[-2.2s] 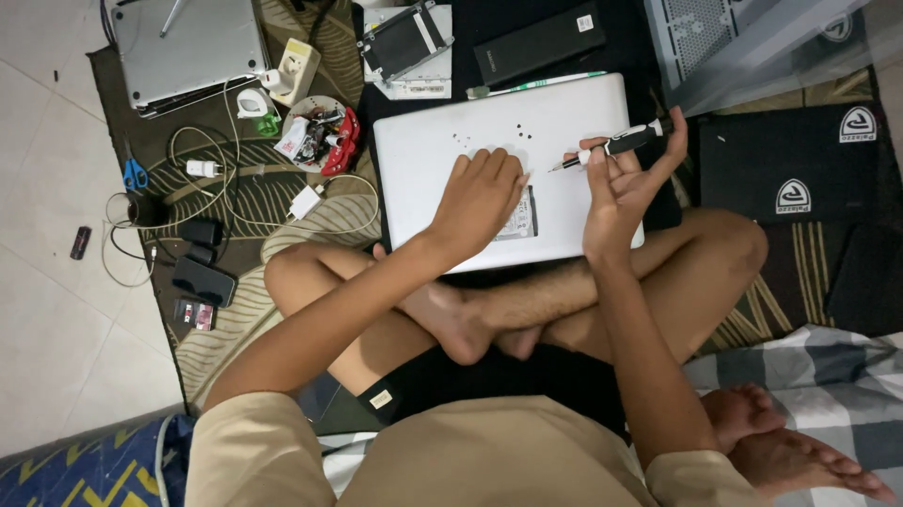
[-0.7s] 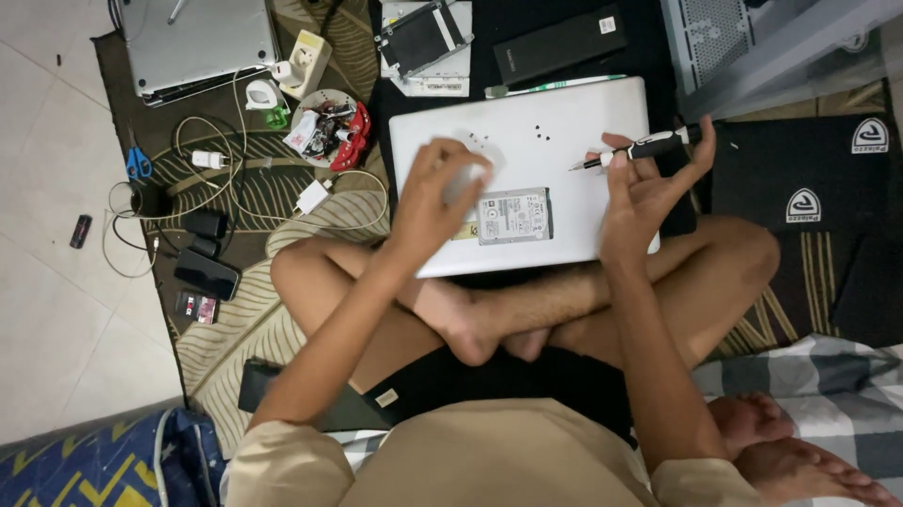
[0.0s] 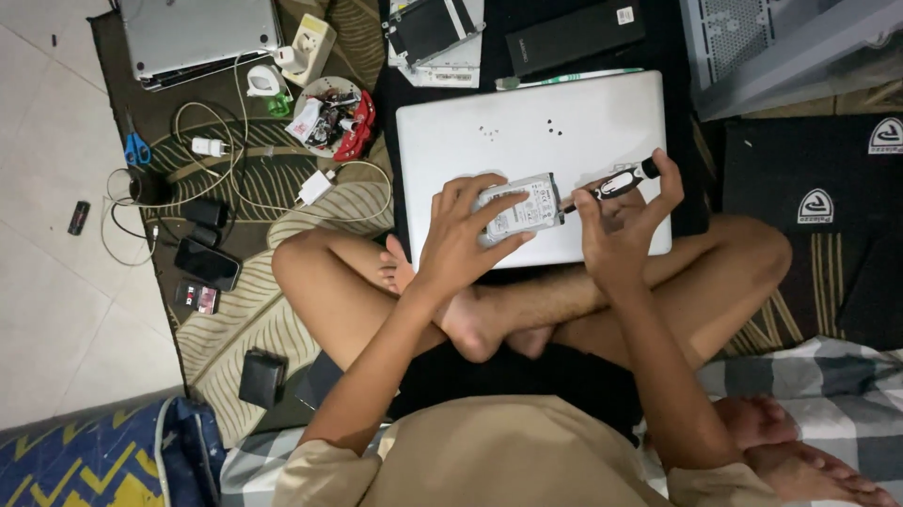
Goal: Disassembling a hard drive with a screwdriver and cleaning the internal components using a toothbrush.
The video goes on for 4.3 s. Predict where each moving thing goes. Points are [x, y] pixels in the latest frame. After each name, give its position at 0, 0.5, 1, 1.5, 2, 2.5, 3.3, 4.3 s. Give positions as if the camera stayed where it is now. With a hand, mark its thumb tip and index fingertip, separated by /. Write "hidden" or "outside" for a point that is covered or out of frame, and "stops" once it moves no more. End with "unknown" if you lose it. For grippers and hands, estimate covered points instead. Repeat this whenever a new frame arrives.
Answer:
black and white screwdriver: [614, 184] [611, 189] [609, 193] [580, 216] [584, 214] [582, 212] stops
right hand: [587, 190]/[668, 153] [590, 194]/[671, 157] [584, 198]/[663, 160] [551, 219]/[583, 204] [567, 219]/[605, 192] [559, 222]/[598, 196] [561, 228]/[588, 189] [560, 222]/[596, 179]

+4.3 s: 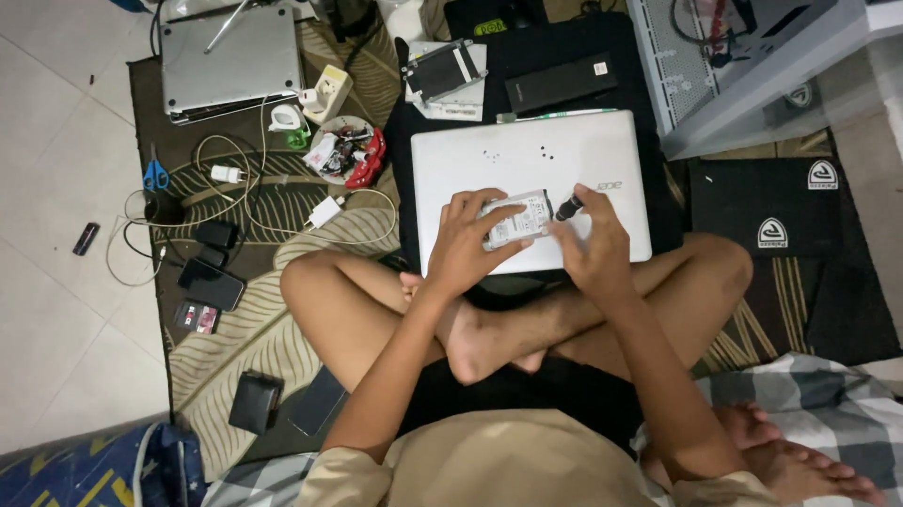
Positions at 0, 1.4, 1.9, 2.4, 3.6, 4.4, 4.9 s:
black and white screwdriver: [566, 210] [576, 200] [588, 193] [600, 184] [620, 179] [630, 185] [631, 187]
hard drive body with platter: [515, 220] [514, 212] [514, 211] [516, 207] [520, 206] [546, 200] [546, 200]
metal hard drive cover with label: [515, 220] [514, 212] [514, 211] [516, 207] [520, 206] [546, 200] [546, 200]
left hand: [526, 244]/[525, 210] [525, 240]/[524, 205] [525, 240]/[524, 205] [525, 240]/[525, 204] [534, 237]/[529, 204] [563, 222]/[556, 221] [501, 149]/[496, 152]
right hand: [549, 224]/[580, 183] [557, 220]/[596, 178] [572, 208]/[617, 163] [582, 200]/[642, 150] [606, 184]/[675, 146] [613, 189]/[692, 152] [610, 195]/[688, 158]

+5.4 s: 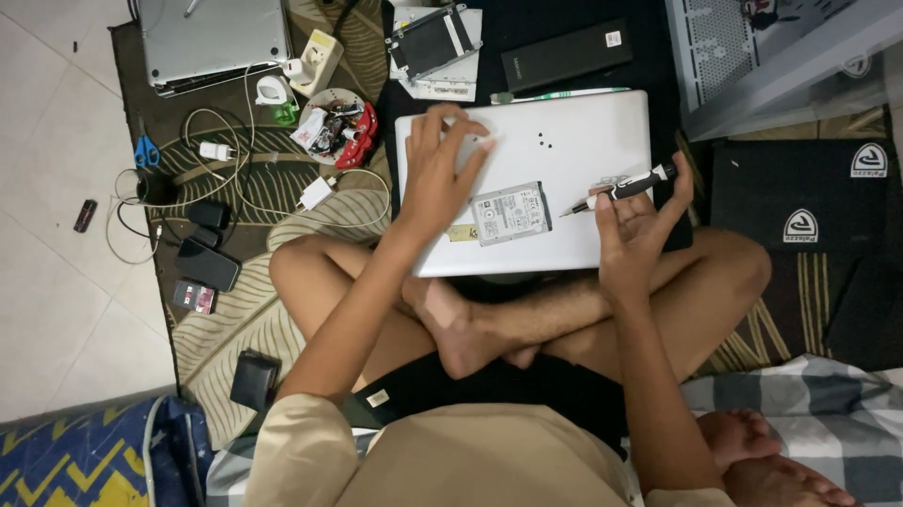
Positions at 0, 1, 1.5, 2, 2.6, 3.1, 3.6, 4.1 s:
black and white screwdriver: [625, 189] [624, 201] [594, 248] [545, 277] [530, 317] [569, 313] [572, 316] [556, 315]
hard drive body with platter: [511, 213] [487, 217] [452, 245] [483, 293] [480, 299] [484, 292] [477, 240] [487, 225]
metal hard drive cover with label: [511, 213] [485, 218] [452, 245] [477, 298] [473, 306] [511, 295] [591, 276] [562, 275]
left hand: [491, 148]/[485, 142] [499, 253]/[474, 189] [502, 267]/[471, 203] [525, 304]/[515, 246] [453, 279]/[514, 271] [467, 273]/[513, 271] [477, 237]/[479, 218] [487, 211]/[488, 193]
right hand: [602, 195]/[688, 158] [624, 183]/[673, 149] [574, 247]/[575, 234] [501, 299]/[536, 267] [477, 349]/[527, 305] [510, 340]/[557, 297] [659, 288]/[608, 219] [613, 281]/[566, 245]

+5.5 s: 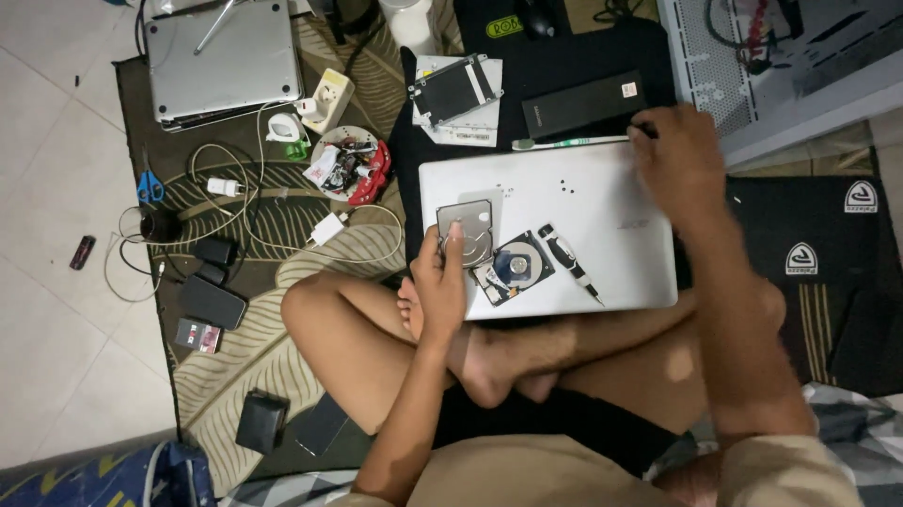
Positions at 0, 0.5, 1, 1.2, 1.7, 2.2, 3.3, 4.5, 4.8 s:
metal hard drive cover with label: [466, 234] [466, 235] [468, 235] [469, 233] [458, 233] [472, 271] [544, 294] [516, 273] [524, 276]
green and white toothbrush: [574, 142] [574, 142] [572, 143] [573, 143] [586, 119] [527, 331] [578, 307] [539, 336] [546, 337]
left hand: [457, 231]/[468, 240] [456, 235]/[463, 233] [458, 233]/[465, 236] [461, 233]/[466, 238] [464, 234]/[460, 228] [450, 270]/[448, 241] [500, 279]/[549, 234] [460, 262]/[506, 214] [471, 263]/[519, 219]
right hand: [632, 142]/[638, 129] [629, 136]/[633, 134] [622, 138]/[623, 135] [626, 139]/[618, 136] [634, 148]/[621, 133] [553, 364]/[548, 328] [584, 346]/[580, 318] [574, 362]/[569, 336] [577, 362]/[568, 333]

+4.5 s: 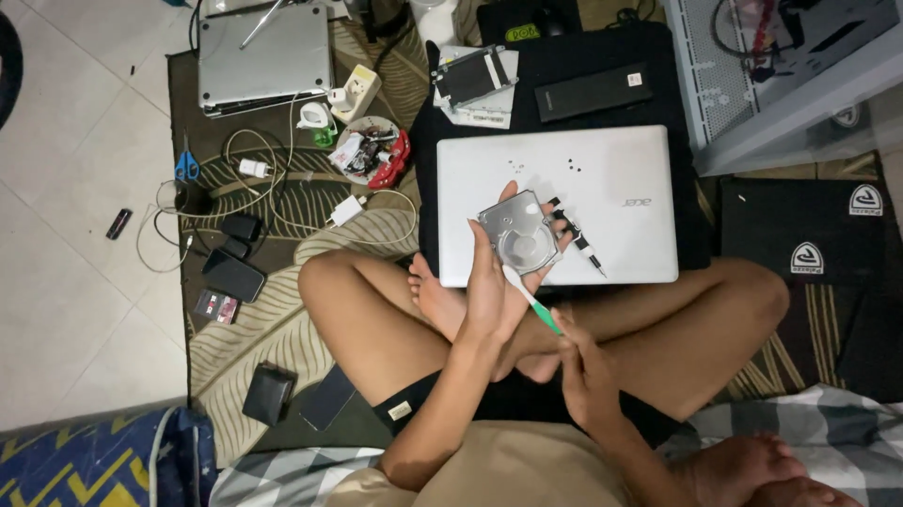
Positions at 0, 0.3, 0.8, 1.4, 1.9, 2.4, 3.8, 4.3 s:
metal hard drive cover with label: [519, 234] [527, 240] [533, 249] [530, 242] [549, 252] [531, 248] [512, 235] [530, 248]
green and white toothbrush: [539, 307] [545, 303] [546, 292] [533, 302] [562, 283] [575, 270] [565, 286] [549, 279]
left hand: [469, 219]/[513, 182] [479, 223]/[524, 189] [487, 227]/[536, 197] [494, 223]/[542, 194] [509, 227]/[549, 202] [489, 219]/[530, 196] [464, 212]/[513, 176] [490, 226]/[537, 196]
right hand: [572, 341]/[568, 317] [574, 337]/[567, 308] [576, 322]/[567, 294] [553, 336]/[549, 309] [581, 310]/[577, 283] [582, 310]/[577, 280] [578, 329]/[576, 295] [572, 315]/[571, 289]

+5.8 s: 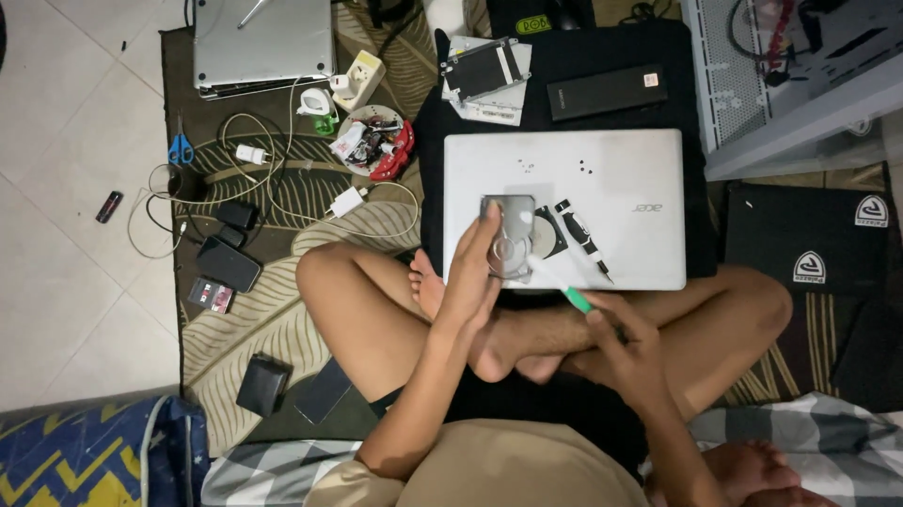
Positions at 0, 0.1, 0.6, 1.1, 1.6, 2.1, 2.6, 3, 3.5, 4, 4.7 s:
metal hard drive cover with label: [508, 237] [512, 237] [498, 216] [508, 218] [528, 237] [520, 246] [558, 270] [523, 264] [525, 268] [526, 267] [517, 248]
green and white toothbrush: [576, 297] [581, 293] [572, 299] [578, 288] [570, 288] [574, 274] [612, 260] [544, 313] [586, 282] [578, 291] [537, 323]
left hand: [499, 208]/[513, 208] [497, 207]/[516, 211] [482, 205]/[489, 200] [491, 210]/[495, 211] [531, 249]/[522, 240] [531, 255]/[529, 251] [552, 276]/[538, 248] [460, 245]/[534, 217] [460, 237]/[543, 225] [463, 225]/[539, 224] [455, 230]/[519, 207]
right hand: [590, 313]/[584, 291] [592, 310]/[586, 289] [590, 323]/[582, 297] [589, 312]/[582, 288] [594, 308]/[586, 278] [588, 298]/[575, 267] [583, 282]/[589, 290] [551, 349]/[547, 303] [588, 326]/[584, 291] [590, 330]/[582, 295] [575, 355]/[567, 324]

